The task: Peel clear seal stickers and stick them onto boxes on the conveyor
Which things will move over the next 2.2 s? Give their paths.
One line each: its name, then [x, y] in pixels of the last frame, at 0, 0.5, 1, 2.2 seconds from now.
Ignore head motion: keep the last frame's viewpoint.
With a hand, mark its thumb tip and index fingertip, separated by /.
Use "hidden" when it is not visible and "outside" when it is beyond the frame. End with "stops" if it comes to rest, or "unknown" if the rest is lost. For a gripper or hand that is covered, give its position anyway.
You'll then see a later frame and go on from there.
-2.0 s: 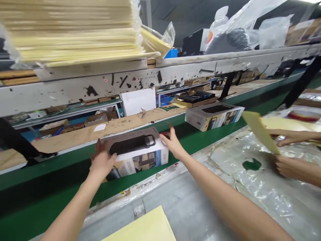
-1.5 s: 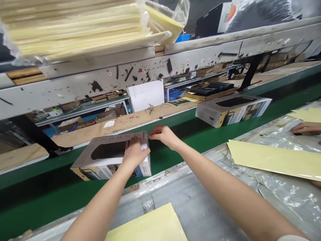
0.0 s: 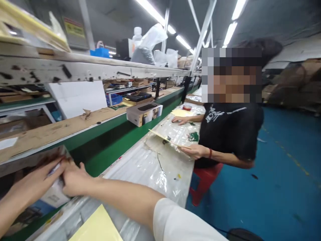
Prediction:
printed speaker box: [35, 191] [15, 199] outside outside
stack of yellow sticker sheets: [98, 228] [98, 228] [98, 228] outside
yellow sticker sheets: [168, 141] [168, 141] [168, 141] [165, 157]
right hand: [63, 186]/[60, 169] [107, 190]/[95, 190] [110, 182]/[101, 181] [166, 155]/[171, 150]

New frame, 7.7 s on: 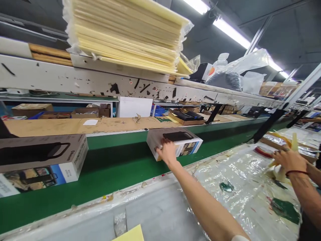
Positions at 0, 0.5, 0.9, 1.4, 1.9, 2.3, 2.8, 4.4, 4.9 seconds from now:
printed speaker box: [175, 143] [126, 158] [119, 167] [112, 173] stops
right hand: [158, 146]/[161, 141] [86, 187]/[92, 167] [94, 190]/[91, 180] outside outside outside outside unknown

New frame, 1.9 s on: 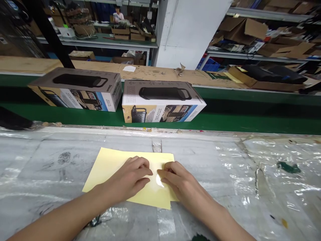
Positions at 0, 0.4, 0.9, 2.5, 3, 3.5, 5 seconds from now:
printed speaker box: [161, 101] [161, 101] [161, 101] [161, 101] [161, 101] [161, 101] [140, 100]
clear seal sticker: hidden hidden hidden hidden hidden [228, 116] [99, 69]

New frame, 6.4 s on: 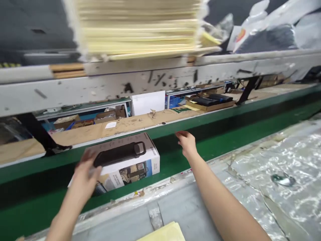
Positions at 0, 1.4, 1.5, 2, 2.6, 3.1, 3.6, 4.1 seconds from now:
printed speaker box: [118, 163] [111, 162] [111, 162] [109, 167] hidden hidden hidden hidden
stack of yellow sticker sheets: [163, 234] [163, 234] [163, 234] [163, 234] [163, 234] outside outside outside
left hand: [98, 163]/[98, 152] [146, 129]/[149, 135] [145, 129]/[148, 135] [147, 141]/[147, 139] outside outside outside outside
right hand: [174, 132]/[176, 132] [152, 145]/[142, 143] [154, 151]/[138, 147] [171, 182]/[153, 166] [223, 229]/[209, 208] unknown

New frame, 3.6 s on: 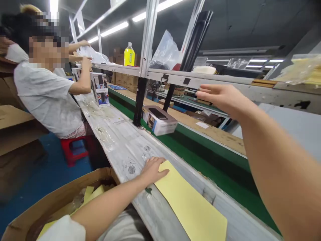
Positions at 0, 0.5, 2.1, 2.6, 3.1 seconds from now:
stack of yellow sticker sheets: [191, 204] [184, 205] [174, 190] [184, 197] [184, 200]
right hand: [193, 93]/[197, 91] [180, 199]/[189, 178] [187, 199]/[201, 190] [196, 218]/[210, 202] outside

